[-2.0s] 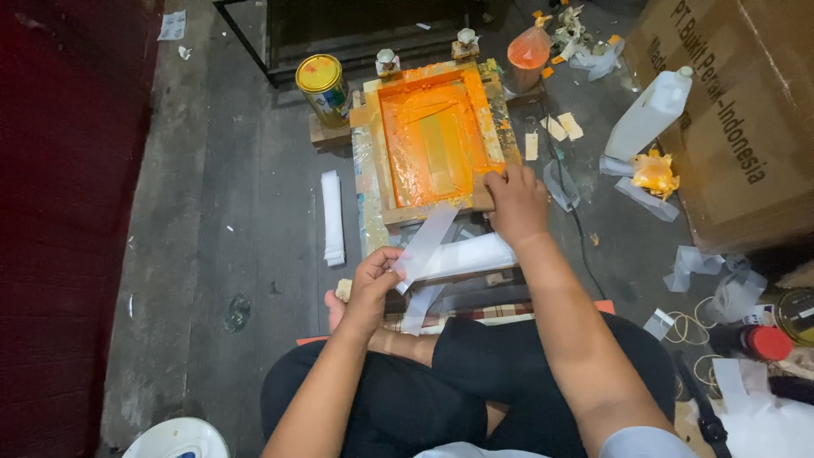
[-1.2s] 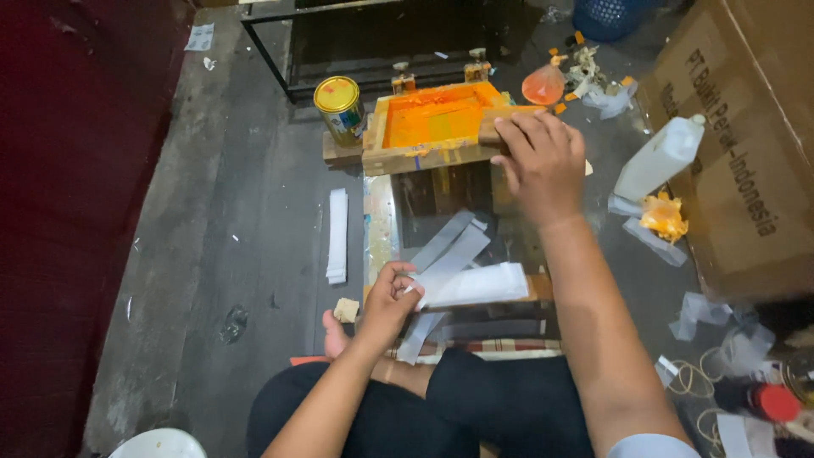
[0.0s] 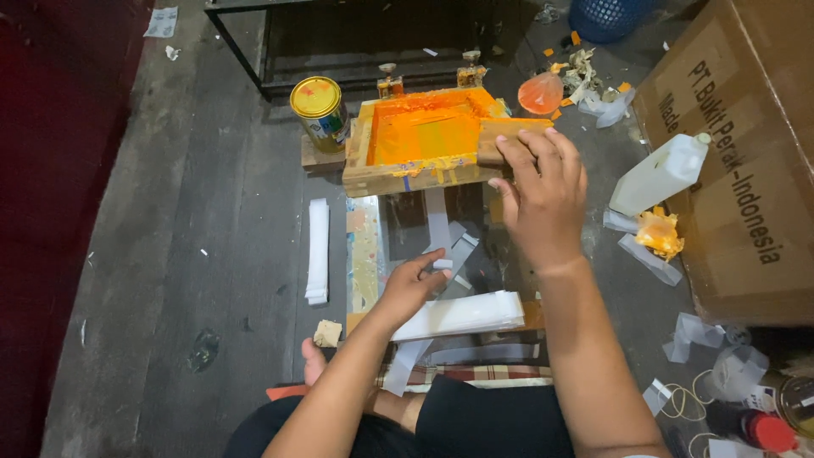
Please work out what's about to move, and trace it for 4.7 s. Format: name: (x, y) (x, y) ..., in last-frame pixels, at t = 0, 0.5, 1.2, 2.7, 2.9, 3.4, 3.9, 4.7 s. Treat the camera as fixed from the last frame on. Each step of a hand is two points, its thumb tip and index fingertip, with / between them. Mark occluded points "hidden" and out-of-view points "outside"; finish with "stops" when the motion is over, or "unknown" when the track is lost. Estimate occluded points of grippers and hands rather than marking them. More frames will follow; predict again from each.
wooden screen printing frame with orange ink: (432, 137) (432, 138) (432, 141) (426, 177) stops
wooden squeegee: (513, 140) (513, 139) (511, 155) (502, 227) (459, 188) (444, 189) (458, 222) (445, 199)
left hand: (442, 277)/(441, 256) (444, 278)/(442, 257) (433, 271)/(411, 246) (406, 262)/(379, 225) (407, 274)/(381, 230) (405, 272)/(386, 235) stops
right hand: (491, 179)/(496, 141) (491, 179)/(497, 142) (492, 191)/(496, 155) (501, 235)/(487, 214) (461, 196)/(443, 180) (442, 206)/(431, 190) (452, 229)/(446, 228) (440, 210)/(437, 209)

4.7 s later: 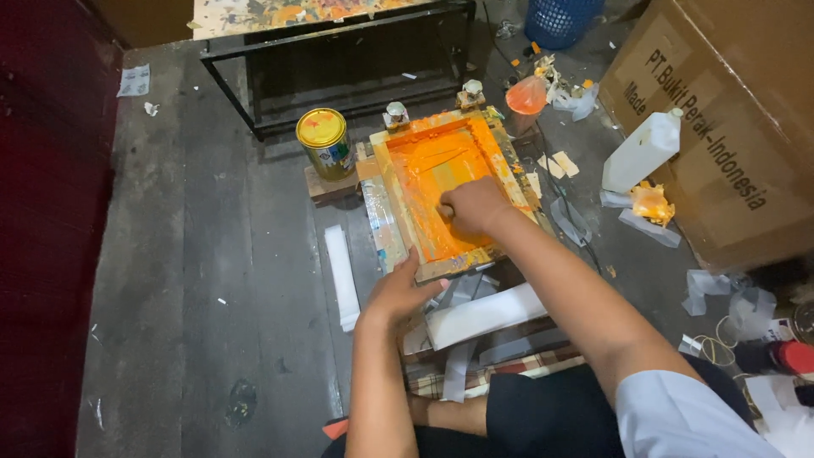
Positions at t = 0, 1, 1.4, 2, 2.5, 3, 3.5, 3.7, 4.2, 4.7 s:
wooden squeegee: (463, 209) (461, 214) (471, 223) (453, 196) (476, 237) (483, 249) (485, 248) (483, 248) (483, 249) (480, 242)
right hand: (459, 220)/(457, 220) (456, 221)/(454, 221) (468, 234)/(465, 233) (452, 219)/(440, 191) (479, 256)/(473, 245) (486, 261)/(472, 249) (488, 273)/(465, 239) (489, 275)/(464, 233) (485, 274)/(463, 230) (480, 261)/(455, 225)

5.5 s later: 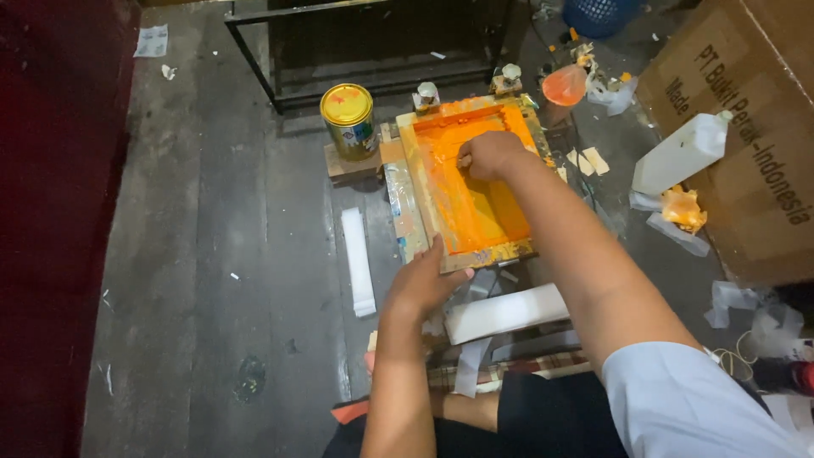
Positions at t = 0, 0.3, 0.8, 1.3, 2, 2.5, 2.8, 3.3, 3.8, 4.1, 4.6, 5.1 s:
wooden squeegee: (481, 163) (489, 194) (495, 211) (478, 172) (514, 225) (483, 158) (482, 173) (515, 234) (479, 170) (476, 183) (506, 217) (477, 178)
left hand: (469, 271)/(436, 241) (467, 270)/(437, 241) (467, 270)/(435, 238) (462, 267)/(434, 237) (463, 266)/(430, 236) (461, 263)/(431, 237) stops
right hand: (476, 163)/(466, 162) (483, 204)/(480, 201) (494, 212)/(477, 213) (463, 175)/(461, 165) (509, 245)/(497, 223) (478, 170)/(471, 161) (472, 179)/(471, 175) (508, 243)/(502, 238) (470, 181)/(465, 170) (464, 194)/(460, 179) (502, 226)/(490, 223) (465, 179)/(464, 181)

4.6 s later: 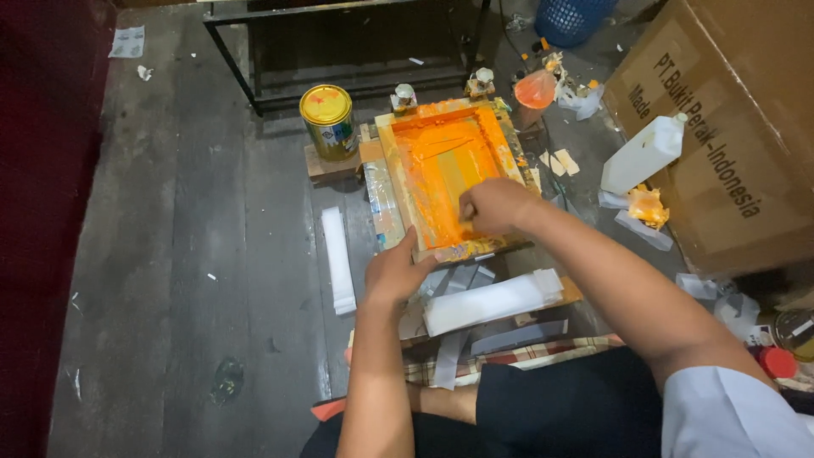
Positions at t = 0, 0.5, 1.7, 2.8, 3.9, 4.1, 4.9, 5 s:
wooden screen printing frame with orange ink: (453, 179) (453, 179) (462, 177) (473, 142) (463, 177) (454, 183) (464, 183) (464, 183)
wooden squeegee: (483, 212) (455, 175) (576, 214) (625, 179) (584, 220) (561, 222) (591, 240) (591, 240)
translucent white strip: hidden hidden hidden (486, 226) (447, 290) (429, 281) (440, 265) (450, 262)
left hand: (437, 256)/(409, 232) (435, 255)/(411, 231) (427, 265)/(409, 242) (490, 269)/(483, 251) (395, 320)/(399, 311) (391, 316)/(389, 309) (405, 299)/(401, 293) (407, 300)/(403, 294)
right hand: (479, 220)/(468, 218) (444, 177)/(443, 179) (534, 248)/(524, 206) (551, 180)/(585, 146) (529, 235)/(534, 197) (520, 246)/(512, 210) (481, 282)/(479, 270) (450, 311)/(447, 303)

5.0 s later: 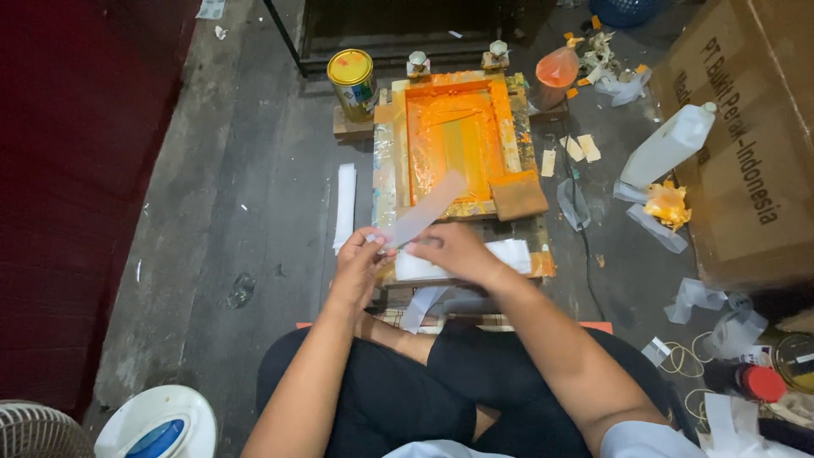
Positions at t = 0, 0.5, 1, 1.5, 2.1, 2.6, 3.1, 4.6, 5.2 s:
translucent white strip: (424, 211) (431, 215) (435, 213) (436, 216) (436, 215) (439, 209) (444, 207) (453, 214) (453, 214)
left hand: (380, 238)/(379, 234) (390, 244)/(391, 234) (392, 246)/(391, 232) (391, 247)/(389, 233) (386, 243)/(384, 232) (380, 241)/(385, 235) (387, 245)/(386, 229) (403, 255)/(395, 250) (403, 255)/(395, 250)
right hand: (412, 251)/(416, 248) (407, 238)/(411, 245) (457, 198)/(456, 205) (483, 183)/(478, 181) (489, 186)/(483, 180) (490, 189)/(488, 182) (507, 186)/(501, 163) (420, 227)/(414, 218) (452, 200)/(448, 192)

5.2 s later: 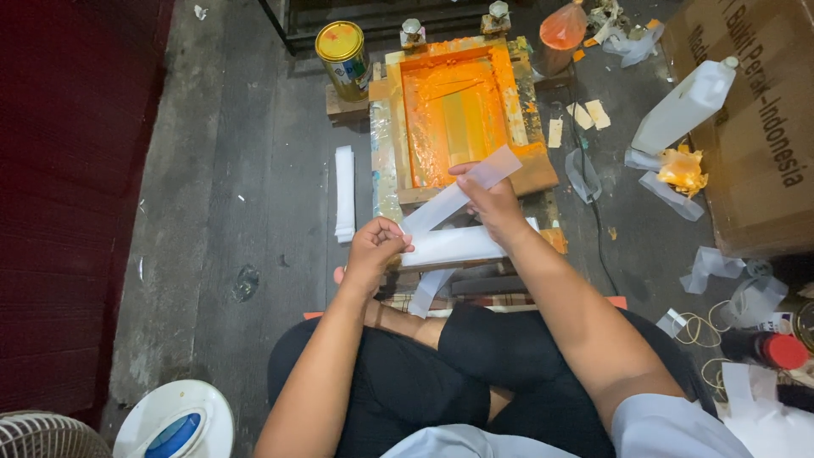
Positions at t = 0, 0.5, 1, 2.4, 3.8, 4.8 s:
translucent white strip: (459, 193) (457, 196) (455, 198) (408, 186) (337, 177) (342, 193)
left hand: (409, 239)/(401, 234) (407, 238)/(400, 234) (408, 238)/(400, 234) (394, 239)/(387, 233) (343, 219)/(341, 208) (348, 227)/(327, 204)
right hand: (458, 179)/(453, 170) (482, 161)/(474, 153) (496, 155)/(487, 146) (423, 194)/(425, 174) (348, 154)/(338, 140) (336, 167)/(344, 143)

